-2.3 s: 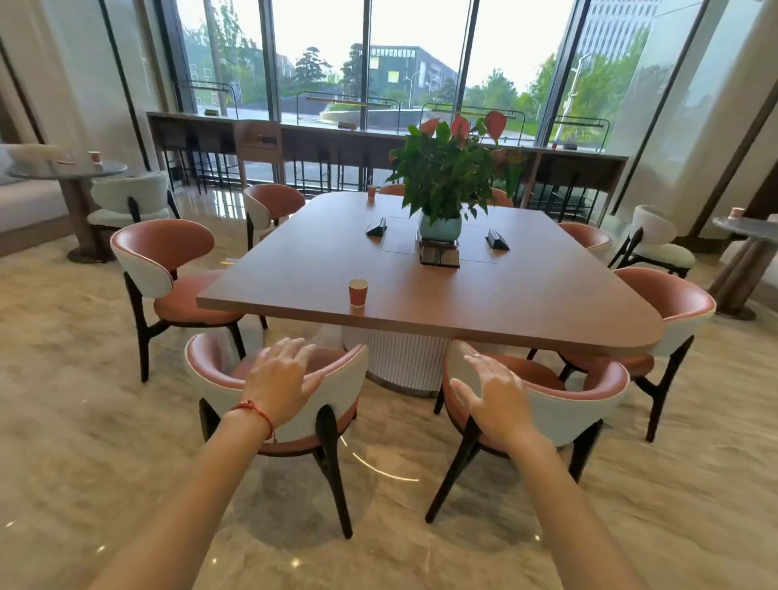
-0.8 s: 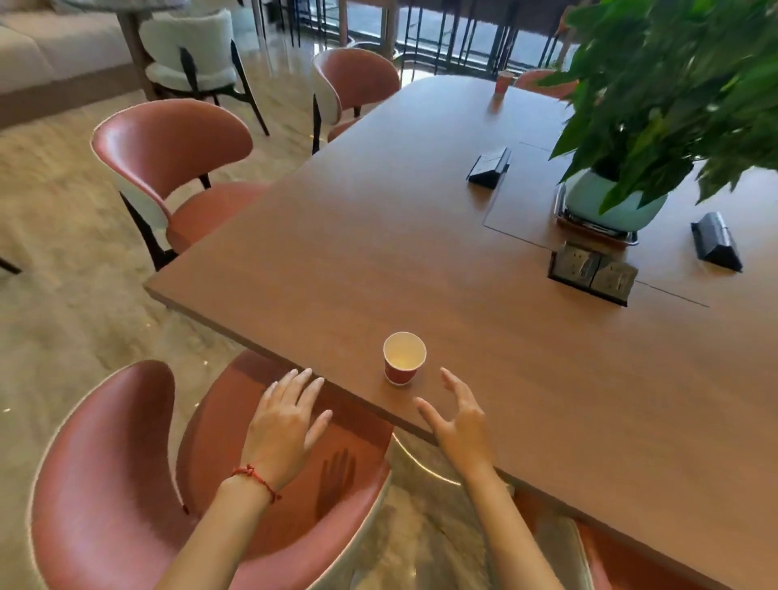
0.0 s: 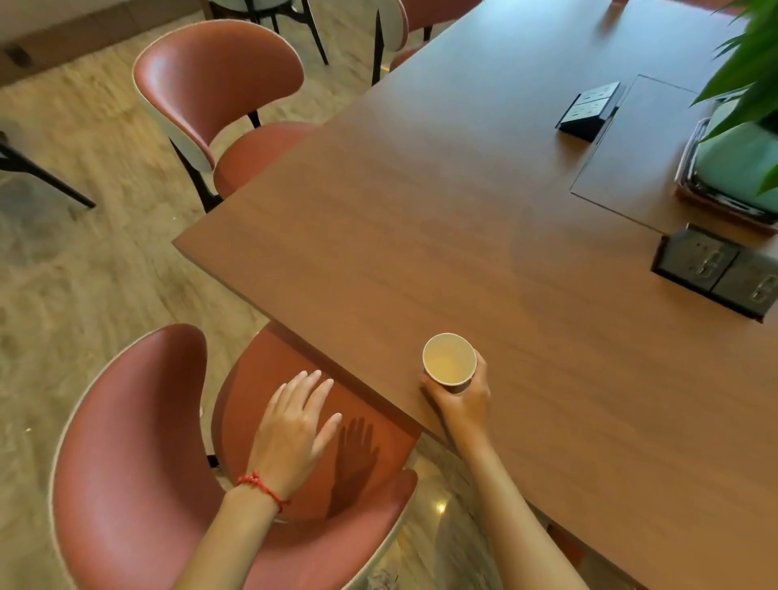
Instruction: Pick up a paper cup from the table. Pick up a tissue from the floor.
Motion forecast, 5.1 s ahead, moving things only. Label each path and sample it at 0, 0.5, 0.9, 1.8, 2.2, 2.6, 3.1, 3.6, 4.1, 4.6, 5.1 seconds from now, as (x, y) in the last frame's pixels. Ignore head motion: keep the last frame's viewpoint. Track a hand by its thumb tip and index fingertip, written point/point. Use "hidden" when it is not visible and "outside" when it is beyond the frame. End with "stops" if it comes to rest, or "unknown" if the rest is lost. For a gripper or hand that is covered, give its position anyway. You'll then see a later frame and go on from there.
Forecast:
red paper cup: (450, 362) (406, 366) (200, 426) outside outside outside (64, 365) (192, 401) (223, 413) (228, 408) (177, 386)
crumpled white tissue: hidden hidden hidden (197, 413) (197, 413) (197, 413) (197, 413) (197, 413) (197, 413) (200, 407) (128, 380)
left hand: (340, 395)/(324, 397) (291, 415)/(278, 400) (51, 524)/(59, 489) outside outside outside outside/(15, 334) (150, 393)/(155, 382) (204, 418)/(206, 407) (204, 409)/(205, 407) (141, 385)/(138, 379)
right hand: (420, 378)/(461, 345) (372, 393)/(411, 347) (147, 481)/(179, 413) outside outside outside (19, 364)/(62, 348) (168, 403)/(190, 391) (206, 416)/(221, 403) (210, 411)/(227, 402) (148, 388)/(178, 378)

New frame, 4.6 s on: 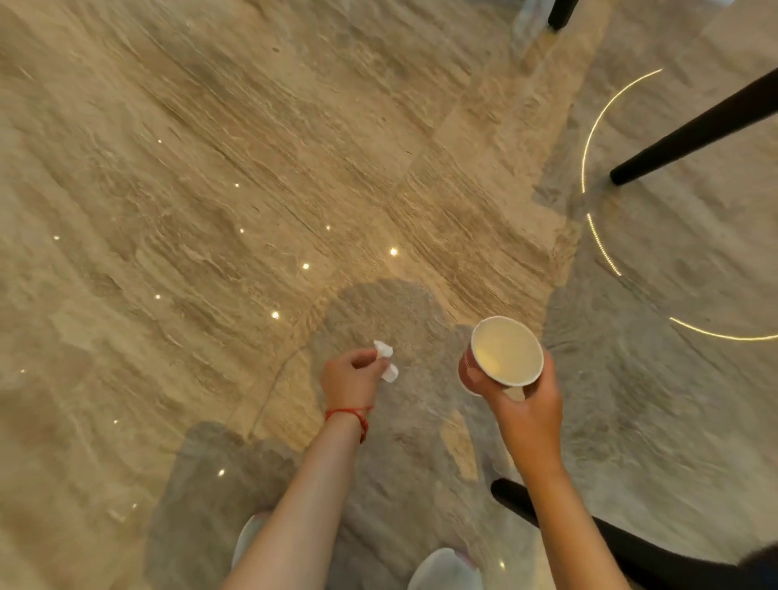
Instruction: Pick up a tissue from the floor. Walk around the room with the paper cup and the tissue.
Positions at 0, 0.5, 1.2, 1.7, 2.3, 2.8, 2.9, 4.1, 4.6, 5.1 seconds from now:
red paper cup: (502, 355) outside hidden hidden hidden hidden hidden hidden hidden hidden
crumpled white tissue: (385, 360) (262, 371) hidden hidden hidden hidden hidden hidden hidden hidden
left hand: (385, 359)/(380, 352) (323, 371)/(301, 337) unknown
right hand: (466, 375)/(512, 339) (676, 461)/(776, 280) unknown

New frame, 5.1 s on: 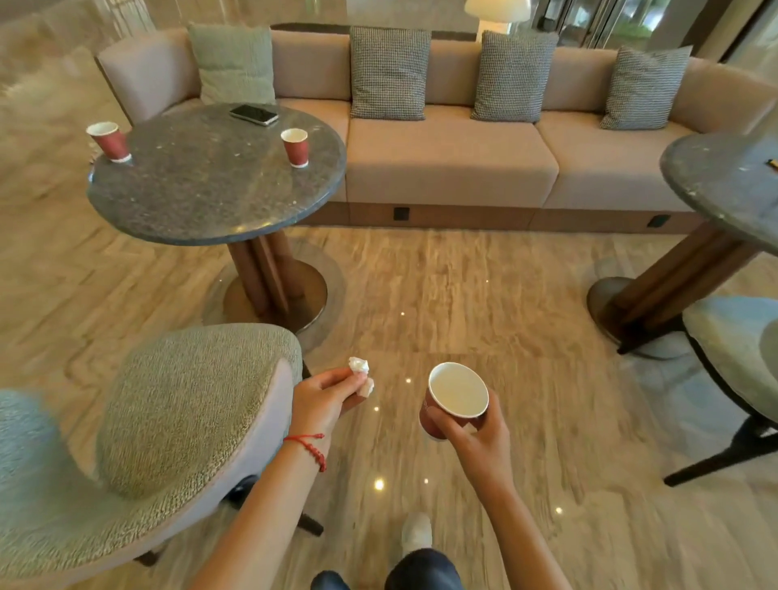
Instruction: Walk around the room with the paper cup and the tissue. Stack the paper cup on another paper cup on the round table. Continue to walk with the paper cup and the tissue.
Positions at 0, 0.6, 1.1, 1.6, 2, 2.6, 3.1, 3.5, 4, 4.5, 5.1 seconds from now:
red paper cup: (455, 397) (462, 224) (437, 156) (409, 118) (371, 107) (312, 94) (285, 95) (287, 113) (288, 118) (313, 108) (401, 76)
crumpled white tissue: (361, 375) (397, 228) (387, 160) (364, 133) (342, 127) (301, 136) (284, 143) (282, 147) (277, 142) (289, 129) (368, 92)
red paper cup: (295, 147) (295, 147) (295, 147) (295, 147) (295, 147) (295, 147) (295, 147) (295, 147) (295, 142) (319, 132) (400, 101)
left hand: (364, 374)/(366, 371) (398, 231)/(400, 224) (388, 162)/(388, 156) (365, 136)/(365, 129) (342, 131)/(341, 121) (301, 136)/(297, 134) (286, 142)/(281, 142) (283, 150)/(279, 144) (278, 143)/(274, 141) (289, 126)/(285, 131) (369, 94)/(367, 88)
right hand: (428, 414)/(458, 386) (446, 238)/(463, 218) (425, 165)/(439, 153) (400, 129)/(412, 113) (367, 118)/(371, 103) (315, 108)/(307, 87) (288, 108)/(279, 88) (290, 127)/(280, 105) (293, 133)/(283, 111) (314, 123)/(312, 101) (394, 87)/(402, 73)

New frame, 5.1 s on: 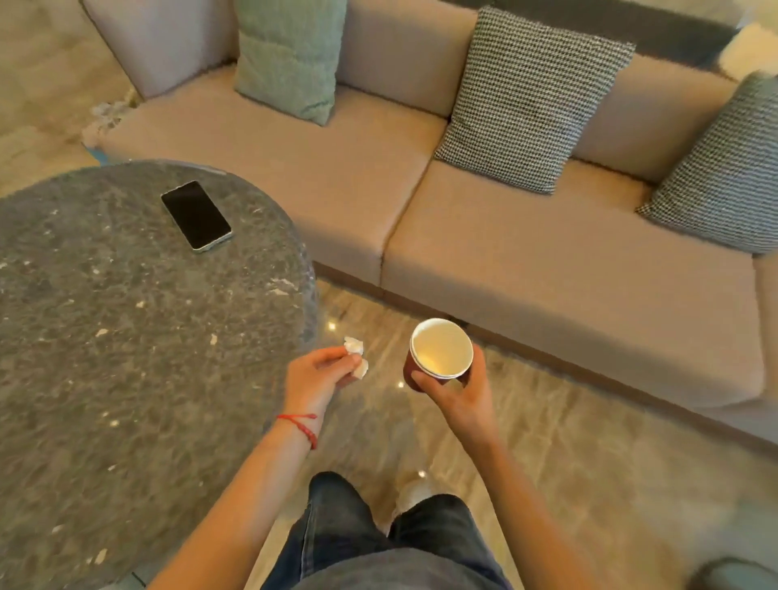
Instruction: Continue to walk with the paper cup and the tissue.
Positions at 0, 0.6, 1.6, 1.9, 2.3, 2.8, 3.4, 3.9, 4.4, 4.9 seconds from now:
red paper cup: (440, 350) (746, 456) outside outside outside hidden hidden hidden hidden hidden
crumpled white tissue: (356, 356) (631, 386) outside outside outside hidden hidden hidden hidden hidden
red paper cup: (432, 365) (688, 456) outside outside outside hidden hidden hidden hidden hidden
left hand: (358, 357)/(355, 349) (634, 390)/(633, 381) outside outside outside unknown
right hand: (411, 377)/(446, 342) (686, 447)/(759, 452) outside outside unknown

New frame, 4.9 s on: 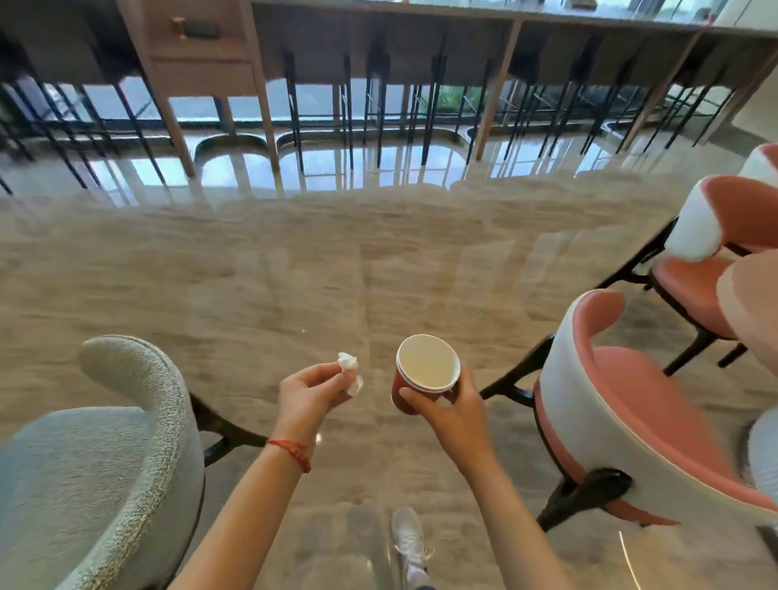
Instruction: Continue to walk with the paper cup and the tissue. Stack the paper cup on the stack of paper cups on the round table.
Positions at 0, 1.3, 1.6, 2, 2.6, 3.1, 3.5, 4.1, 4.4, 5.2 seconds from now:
red paper cup: (427, 366) (269, 147) (229, 134) (177, 114) (55, 124) outside outside outside outside outside
crumpled white tissue: (350, 372) (223, 162) (193, 153) (150, 135) (28, 154) outside outside outside outside outside
red paper cup: (419, 388) (271, 158) (233, 145) (185, 123) (67, 132) outside outside outside outside outside
left hand: (355, 372)/(354, 366) (225, 161)/(224, 158) (195, 151)/(191, 149) (153, 136)/(148, 131) (30, 153)/(25, 153) outside outside outside outside outside
right hand: (400, 395)/(429, 359) (263, 167)/(267, 143) (227, 153)/(227, 129) (181, 130)/(174, 112) (64, 136)/(50, 123) outside outside outside outside outside

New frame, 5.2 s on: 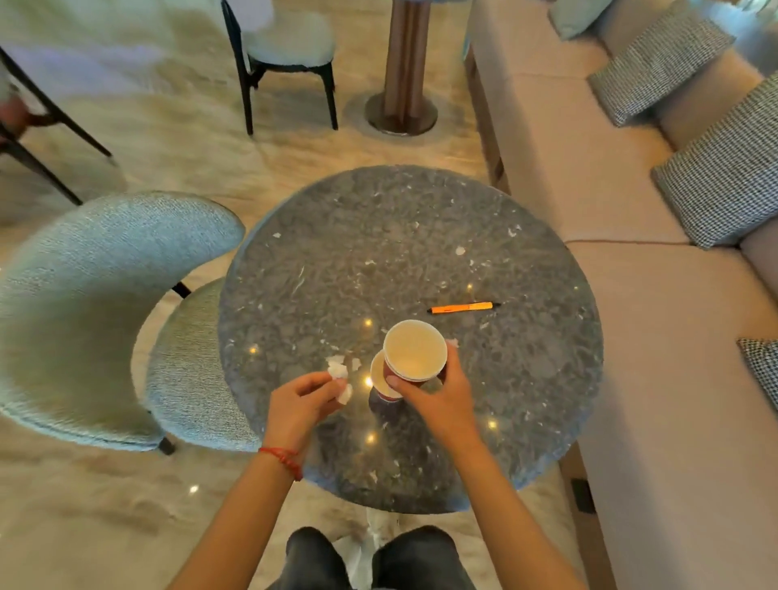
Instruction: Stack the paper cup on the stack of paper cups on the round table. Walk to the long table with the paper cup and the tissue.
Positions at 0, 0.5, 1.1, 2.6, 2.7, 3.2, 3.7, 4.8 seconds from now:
red paper cup: (415, 352) (400, 365) (388, 366) outside outside outside outside outside
crumpled white tissue: (339, 377) (338, 386) (318, 394) outside outside outside hidden outside
red paper cup: (408, 369) (400, 380) (389, 381) outside outside outside outside outside
red paper cup: (385, 376) (385, 376) (384, 391) outside outside outside outside outside
left hand: (342, 381)/(341, 374) (340, 384)/(337, 378) (320, 394)/(317, 387) outside outside outside unknown
right hand: (385, 378)/(419, 337) (379, 394)/(404, 346) (366, 397)/(393, 350) outside outside outside unknown

